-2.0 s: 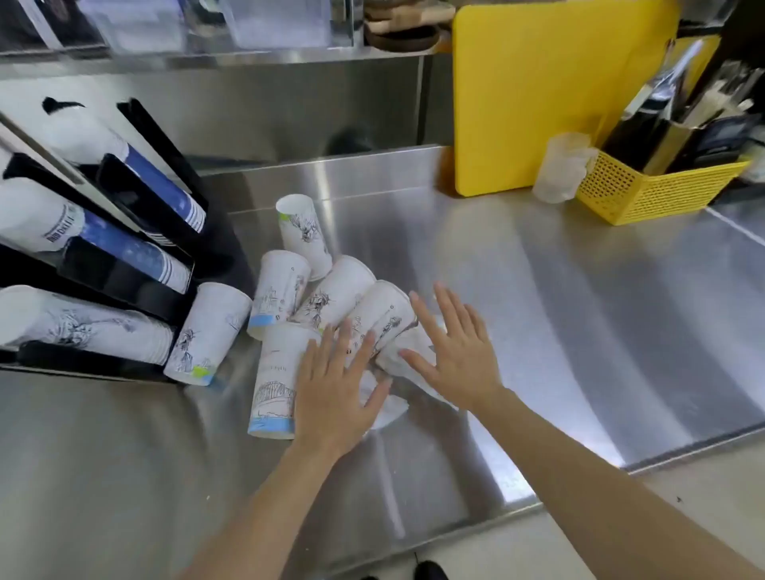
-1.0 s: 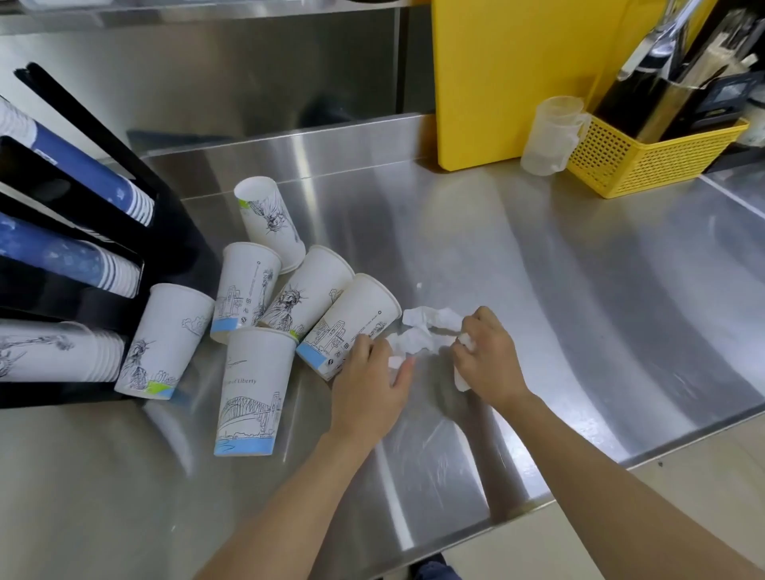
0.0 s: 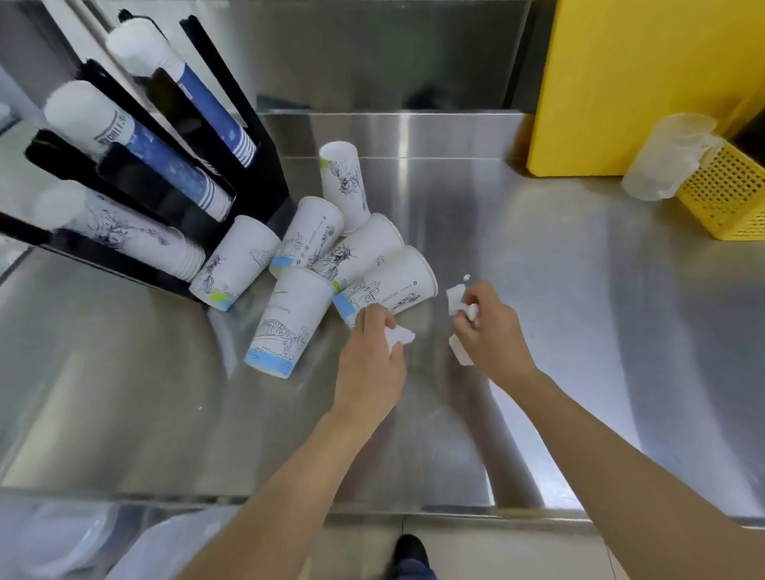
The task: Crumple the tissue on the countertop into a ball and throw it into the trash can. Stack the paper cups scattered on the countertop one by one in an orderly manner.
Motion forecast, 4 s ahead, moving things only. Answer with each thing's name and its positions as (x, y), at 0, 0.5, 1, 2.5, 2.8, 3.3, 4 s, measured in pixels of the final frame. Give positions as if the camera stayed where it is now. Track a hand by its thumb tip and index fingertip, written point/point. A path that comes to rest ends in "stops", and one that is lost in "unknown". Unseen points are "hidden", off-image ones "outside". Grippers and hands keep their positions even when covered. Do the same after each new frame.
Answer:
white tissue: (461, 313) (144, 440) (81, 567) hidden hidden hidden hidden
small white tissue: (398, 336) (19, 490) outside hidden hidden hidden hidden
blue-based paper cup with bridge drawing: (288, 322) (288, 322) (288, 322) (288, 322) (288, 322) (288, 322) (229, 295)
left hand: (389, 340)/(394, 330) (46, 502)/(24, 470) outside outside (57, 417)/(28, 375) (271, 309)/(236, 275) (257, 328)/(225, 292)
right hand: (458, 310)/(460, 307) (135, 411)/(158, 422) (61, 561)/(83, 554) outside (59, 424)/(65, 325) (288, 300)/(324, 249) (242, 294)/(249, 265)

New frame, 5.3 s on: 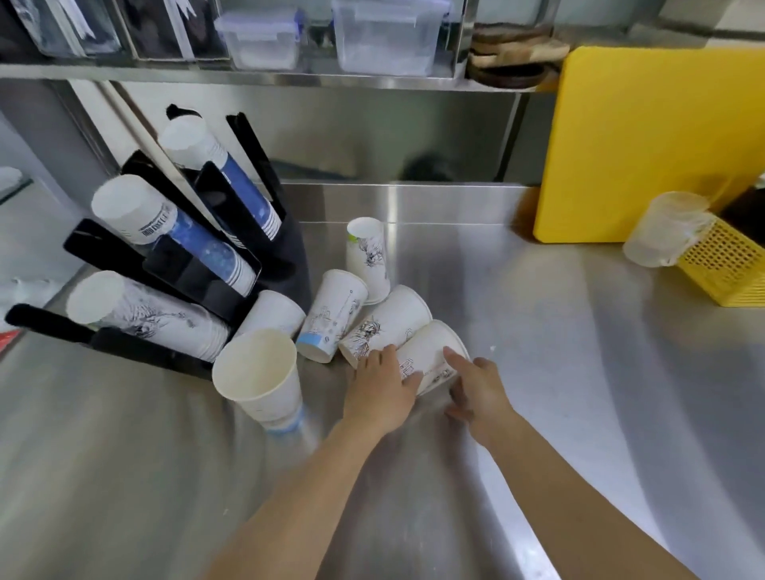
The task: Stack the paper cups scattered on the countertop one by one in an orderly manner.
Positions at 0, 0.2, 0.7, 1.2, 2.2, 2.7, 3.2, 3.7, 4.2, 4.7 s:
blue-based paper cup with bridge drawing: (263, 383) (263, 383) (263, 383) (260, 408) (261, 391) stops
blue-based paper cup with city drawing: (428, 356) (429, 359) (312, 255) (254, 358) (256, 362) (256, 362) hidden hidden hidden hidden
green-marked paper cup with statue drawing: (385, 325) (385, 325) (385, 325) (385, 325) (395, 314) (284, 234) (257, 360) stops
blue-based paper cup with city drawing: (331, 315) (331, 315) (331, 315) (331, 315) (331, 315) (331, 315) (331, 315) (331, 315) (333, 315) (334, 282)
left hand: (416, 370)/(392, 352) (425, 362)/(403, 353) (278, 208)/(263, 153) (248, 373)/(229, 344) (402, 327)/(377, 318) (260, 198)/(223, 138) (258, 384)/(219, 337) (251, 292)/(239, 265) (338, 284)/(313, 303) (330, 264)/(322, 286)
right hand: (442, 350)/(459, 359) (434, 344)/(452, 344) (315, 243)/(359, 192) (256, 383)/(276, 325) (389, 321)/(416, 299) (284, 240)/(330, 174) (272, 393)/(282, 336) (310, 312)/(336, 278) (336, 304)/(367, 311) (325, 283)/(357, 271)

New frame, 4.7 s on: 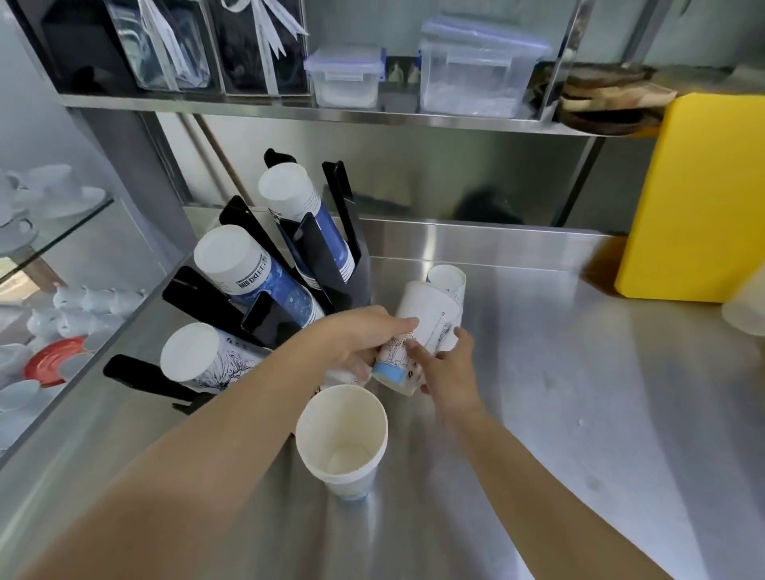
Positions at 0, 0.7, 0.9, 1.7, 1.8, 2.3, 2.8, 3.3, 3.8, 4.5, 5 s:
blue-based paper cup with bridge drawing: (348, 476) (348, 476) (348, 476) (348, 476) (348, 476) (348, 476) (348, 476) (348, 476) (348, 476) (369, 450) (419, 402)
blue-based paper cup with city drawing: (415, 336) (349, 368) (378, 390) (378, 390) (378, 390) (378, 390) (378, 390) (378, 390) hidden hidden hidden
green-marked paper cup with statue drawing: (338, 367) (338, 367) (338, 367) (338, 367) (338, 367) (338, 367) (337, 354) (339, 258) (378, 352) (374, 377) (429, 298)
left hand: (418, 321)/(405, 342) (357, 462)/(336, 364) (328, 433)/(327, 387) (349, 346)/(370, 360) (328, 343)/(354, 367) (321, 438)/(301, 384) (325, 432)/(309, 367) (319, 317)/(295, 271) (396, 386)/(354, 334) (383, 436)/(360, 379) (421, 345)/(404, 328)
right hand: (408, 340)/(440, 327) (338, 440)/(396, 332) (334, 457)/(376, 360) (385, 393)/(395, 356) (403, 378)/(416, 344) (385, 343)/(375, 344) (375, 332)/(375, 339) (395, 230)/(389, 236) (414, 329)/(401, 323) (386, 413)/(385, 351) (447, 320)/(454, 288)

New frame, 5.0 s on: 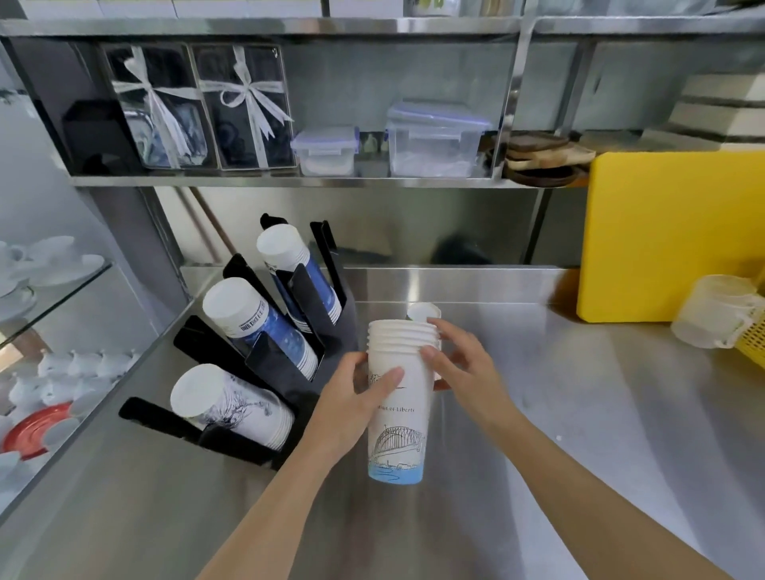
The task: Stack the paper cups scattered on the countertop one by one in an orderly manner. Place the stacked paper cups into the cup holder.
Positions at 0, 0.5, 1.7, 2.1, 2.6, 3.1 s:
blue-based paper cup with bridge drawing: (399, 413) (432, 303) hidden hidden hidden hidden
green-marked paper cup with statue drawing: (423, 313) (423, 313) (431, 331) (428, 310) (266, 260) (84, 356)
left hand: (400, 369)/(386, 357) (451, 325)/(431, 291) (402, 351)/(408, 356) (389, 335)/(396, 344) (205, 270)/(234, 279) (79, 318)/(154, 318)
right hand: (421, 346)/(425, 318) (458, 274)/(448, 307) (424, 389)/(422, 356) (416, 380)/(415, 336) (270, 367)/(274, 304) (152, 415)/(181, 336)

